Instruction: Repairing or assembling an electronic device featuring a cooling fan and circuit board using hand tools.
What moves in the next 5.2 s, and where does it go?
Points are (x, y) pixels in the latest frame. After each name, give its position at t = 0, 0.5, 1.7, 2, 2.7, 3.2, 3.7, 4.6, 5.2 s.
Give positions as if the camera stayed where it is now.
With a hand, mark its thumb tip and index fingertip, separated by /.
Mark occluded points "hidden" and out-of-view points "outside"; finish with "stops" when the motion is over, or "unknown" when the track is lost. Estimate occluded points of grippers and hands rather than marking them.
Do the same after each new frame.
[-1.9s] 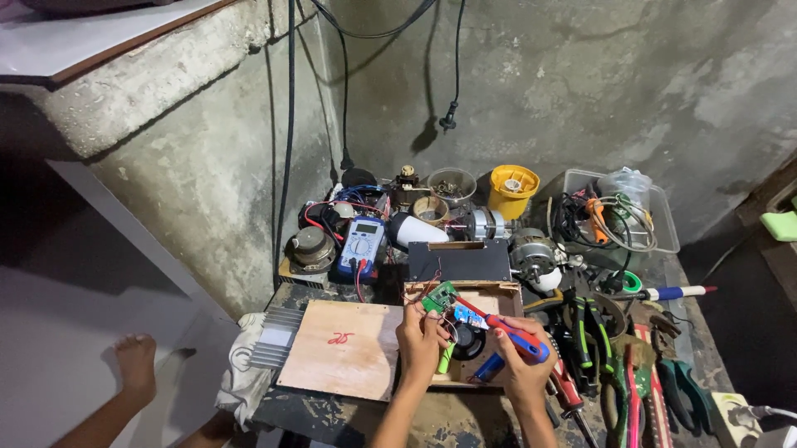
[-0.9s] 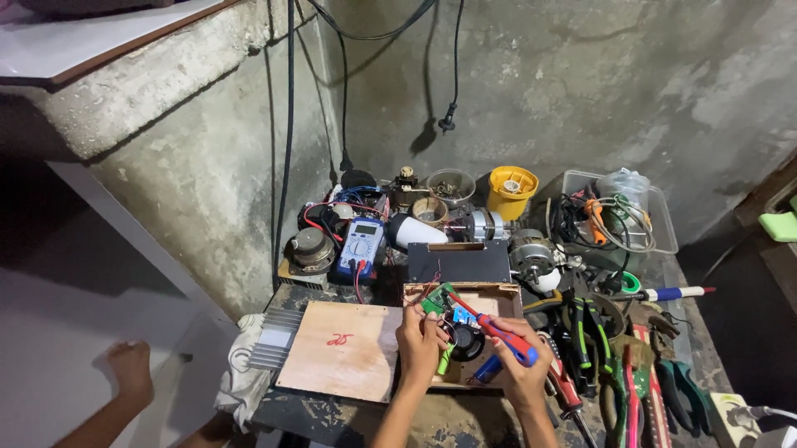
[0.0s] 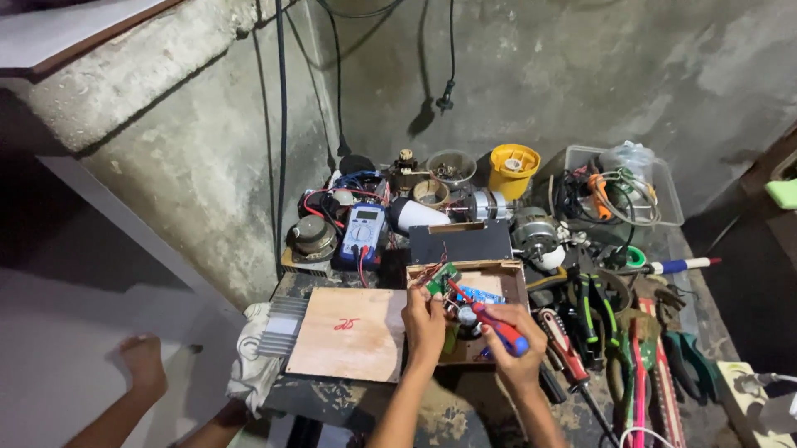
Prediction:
red and blue screwdriver: (489, 319) (484, 318) (470, 330) (497, 319) stops
right hand: (484, 324)/(487, 311) (479, 323)/(482, 314) (464, 337)/(469, 322) (498, 325)/(499, 316) stops

